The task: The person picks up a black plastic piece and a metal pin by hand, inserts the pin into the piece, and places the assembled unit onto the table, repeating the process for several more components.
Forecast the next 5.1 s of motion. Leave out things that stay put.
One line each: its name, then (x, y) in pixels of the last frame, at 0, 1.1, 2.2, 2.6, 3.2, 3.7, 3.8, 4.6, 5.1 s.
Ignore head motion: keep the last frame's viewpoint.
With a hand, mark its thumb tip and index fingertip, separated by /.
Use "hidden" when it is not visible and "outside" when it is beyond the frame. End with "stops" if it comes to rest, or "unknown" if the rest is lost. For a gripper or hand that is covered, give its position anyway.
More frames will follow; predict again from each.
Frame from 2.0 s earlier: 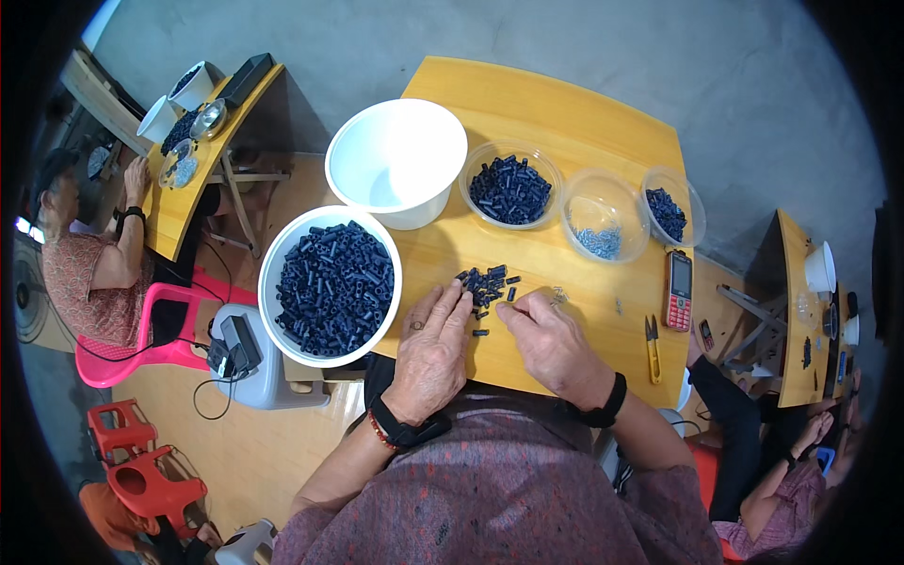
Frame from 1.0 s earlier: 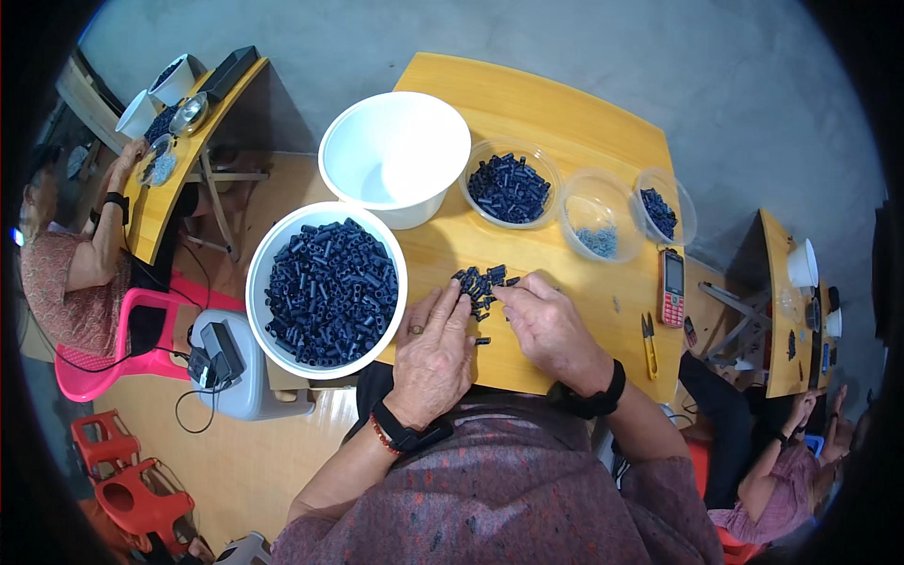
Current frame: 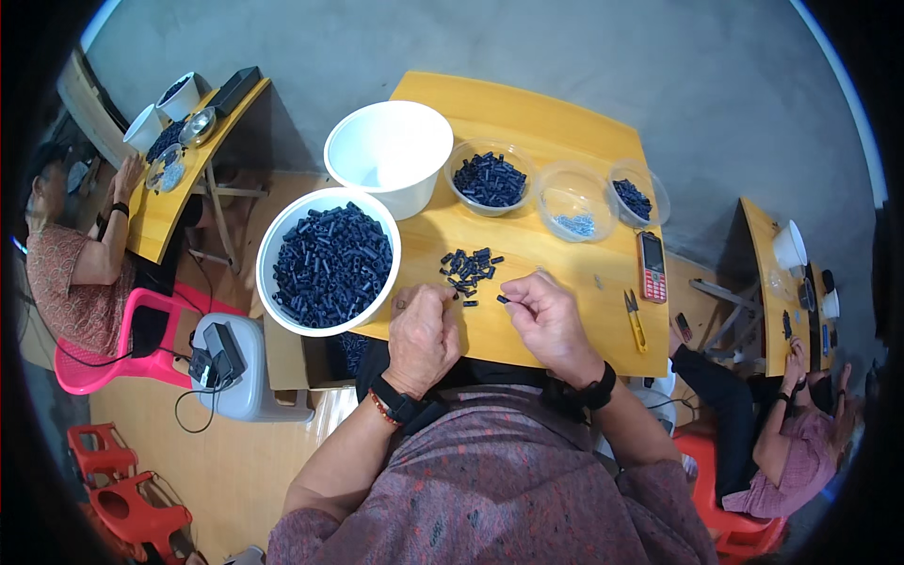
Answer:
black plastic piece: (503, 299) (503, 363) (494, 368) (473, 389) (472, 390) (475, 389) (476, 390) (473, 401) (464, 382)
left hand: (445, 316)/(449, 297) (493, 344)/(492, 339) (473, 334)/(476, 332) (457, 347)/(463, 346) (468, 352)/(471, 347) (468, 355)/(471, 352) (468, 354)/(471, 351) (469, 358)/(471, 352) (465, 349)/(462, 347)
right hand: (510, 304)/(510, 293) (575, 313)/(577, 300) (542, 305)/(540, 301) (496, 341)/(493, 334) (485, 343)/(481, 339) (490, 351)/(483, 347) (489, 351)/(484, 347) (490, 358)/(487, 357) (497, 321)/(491, 317)

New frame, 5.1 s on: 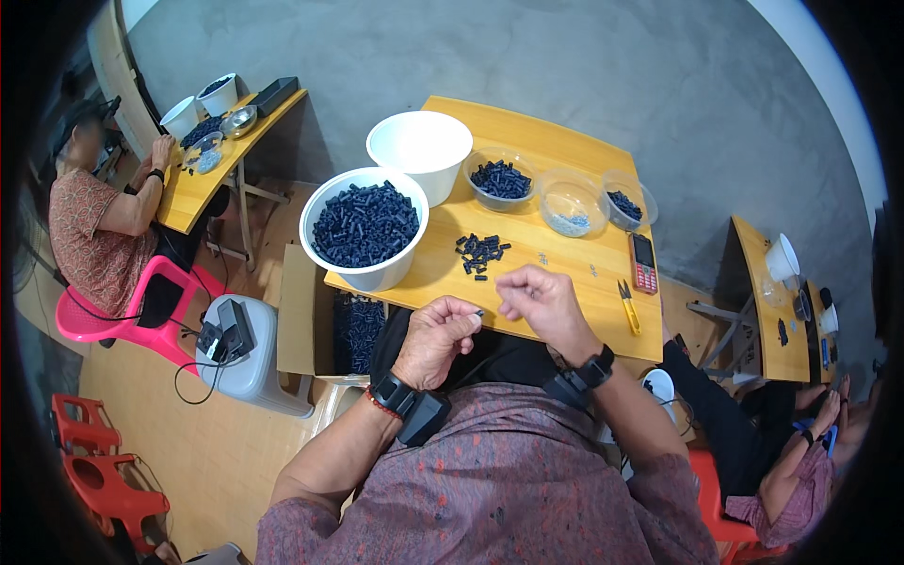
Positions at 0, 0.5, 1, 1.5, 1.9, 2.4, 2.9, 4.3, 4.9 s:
black plastic piece: (479, 312) (460, 298) (463, 298) (474, 305) (481, 311) (485, 316) stops
black plastic piece: hidden hidden (493, 276) (494, 304) (492, 302) (492, 307) (488, 307) stops
left hand: (475, 316)/(472, 315) (457, 301)/(454, 300) (463, 303)/(459, 296) (471, 311)/(471, 307) (476, 315)/(479, 313) (480, 317)/(482, 319) stops
right hand: (505, 294)/(500, 292) (493, 269)/(488, 267) (500, 281)/(501, 279) (501, 302)/(493, 293) (500, 306)/(496, 295) (501, 309)/(496, 300) (498, 308)/(491, 299) (497, 320)/(490, 304) (488, 329)/(490, 308)

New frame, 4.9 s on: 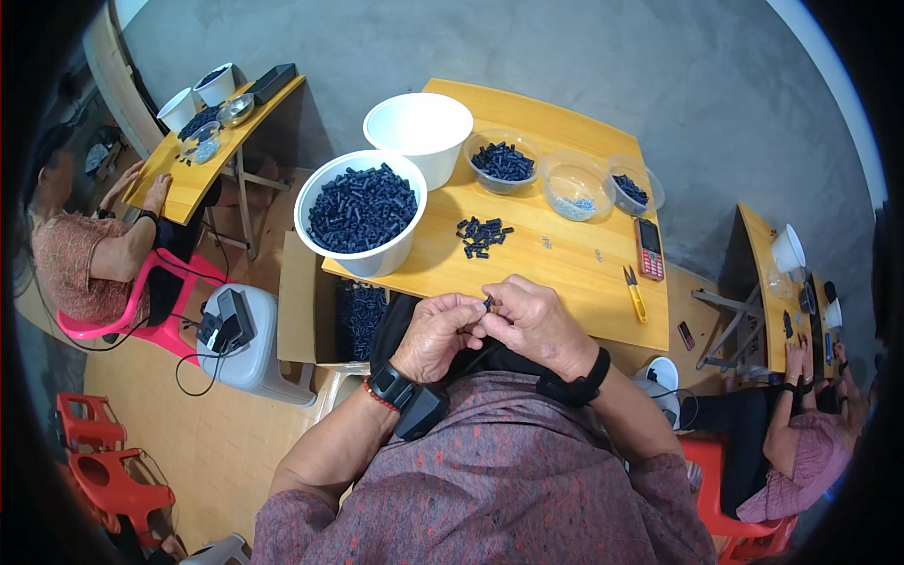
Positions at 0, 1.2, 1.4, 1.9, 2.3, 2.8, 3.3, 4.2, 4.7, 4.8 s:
black plastic piece: (486, 305) (432, 285) hidden hidden hidden hidden hidden hidden hidden hidden
black plastic piece: (482, 256) (482, 256) (482, 255) (500, 270) (508, 281) (486, 301) (481, 301) (475, 291) (486, 299) (486, 299)
small metal pin: hidden hidden hidden hidden hidden hidden hidden (552, 243) (502, 294) (496, 298)
left hand: (477, 307)/(484, 311) (429, 286)/(438, 294) (366, 298)/(378, 305) (375, 302)/(379, 309) (349, 296)/(364, 298) (416, 300)/(415, 306) (476, 303)/(476, 303) (474, 295)/(475, 292) (483, 302)/(485, 298) (483, 303)/(486, 299)
right hand: (489, 316)/(490, 294) (509, 261)/(507, 252) (491, 257)/(490, 254) (504, 273)/(502, 270) (513, 286)/(510, 281) (490, 300)/(485, 295) (533, 266)/(528, 262) (558, 251)/(559, 247) (515, 293)/(509, 289) (509, 298)/(504, 294)

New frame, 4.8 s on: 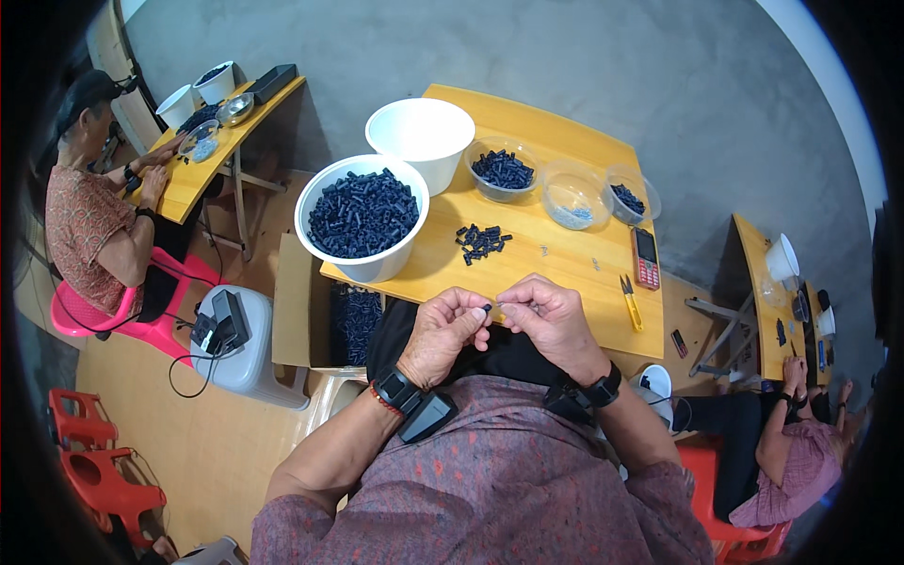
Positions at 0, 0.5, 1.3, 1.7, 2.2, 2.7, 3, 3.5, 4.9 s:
black plastic piece: hidden hidden hidden hidden hidden hidden (488, 255) (507, 257) (483, 297)
right hand: (507, 306)/(503, 302) (500, 308)/(496, 305) (501, 306)/(496, 303) (491, 314)/(489, 313) (496, 250)/(492, 243) (501, 250)/(498, 244) (498, 255)/(494, 252) (513, 254)/(510, 251) (492, 289)/(481, 286)

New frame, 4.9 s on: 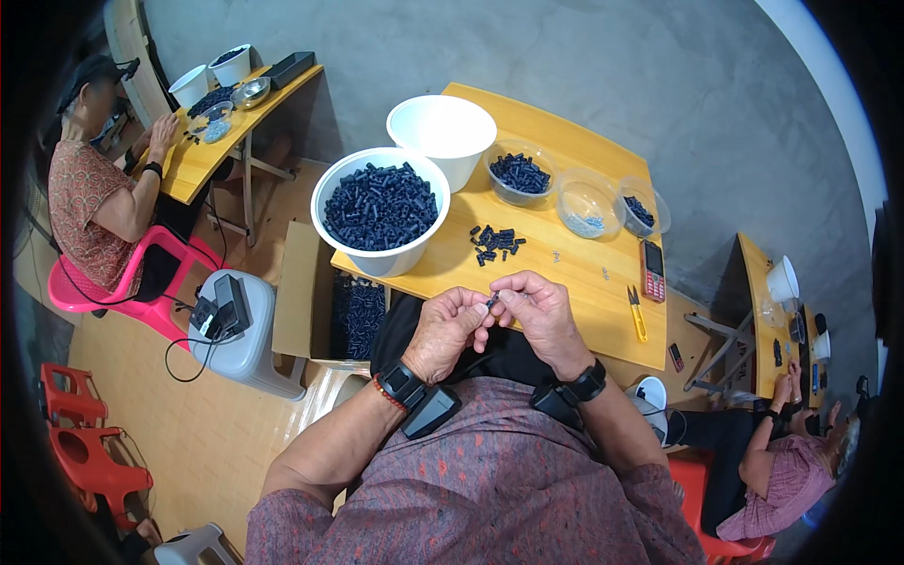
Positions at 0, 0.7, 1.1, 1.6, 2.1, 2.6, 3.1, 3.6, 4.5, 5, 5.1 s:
left hand: (484, 305)/(488, 305) (485, 306)/(486, 303) (486, 305)/(487, 300) (487, 303)/(488, 300) (483, 303)/(485, 300) (481, 305)/(486, 309) (479, 306)/(484, 312) (477, 309)/(480, 316) (354, 284)/(366, 289) (372, 293)/(383, 304) (378, 295)/(386, 305)
right hand: (504, 291)/(494, 288) (499, 289)/(492, 287) (503, 287)/(495, 284) (502, 288)/(495, 285) (493, 293)/(488, 292) (497, 303)/(489, 283) (487, 320)/(490, 305) (482, 325)/(482, 312) (486, 264)/(492, 262) (486, 268)/(477, 257) (488, 267)/(481, 264)

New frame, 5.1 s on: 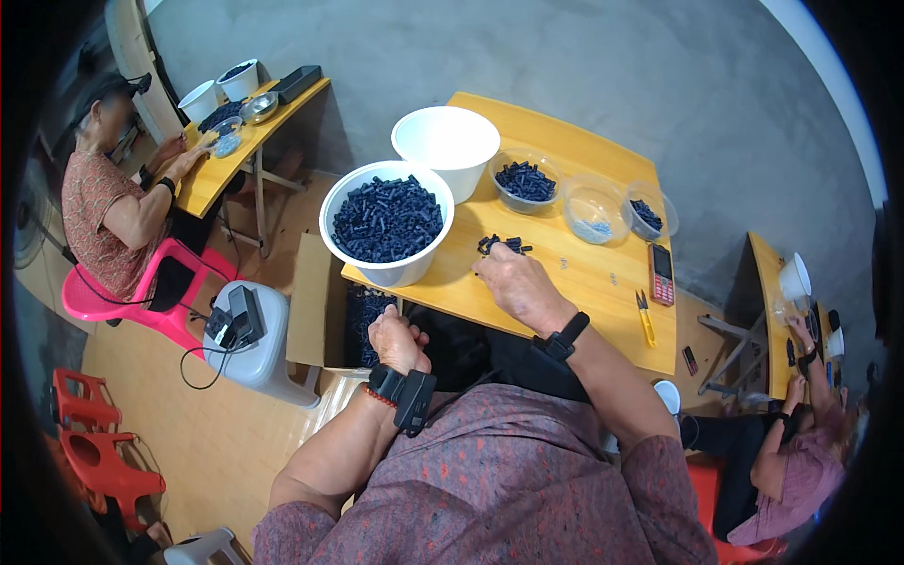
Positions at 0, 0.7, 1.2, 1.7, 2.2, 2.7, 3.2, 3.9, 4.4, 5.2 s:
black plastic piece: hidden (476, 309) (515, 295) (518, 298) (493, 322) (485, 316) (484, 315) (487, 316) (490, 319) (493, 324)
small metal pin: hidden hidden hidden hidden hidden hidden hidden (563, 262) (494, 315) (496, 322)
left hand: (388, 305)/(396, 315) (467, 308)/(472, 308) (366, 286)/(366, 286) (416, 299)/(402, 293) (492, 327)/(489, 322) (485, 321)/(481, 315) (484, 321)/(482, 315) (485, 322)/(484, 315) (488, 325)/(487, 318) (491, 325)/(488, 324)
right hand: (495, 276)/(488, 273) (480, 312)/(480, 308) (518, 296)/(514, 286) (522, 302)/(521, 295) (500, 321)/(494, 318) (570, 269)/(569, 265) (574, 267)/(573, 266) (570, 278)/(570, 274) (501, 315)/(498, 309) (502, 320)/(497, 314)

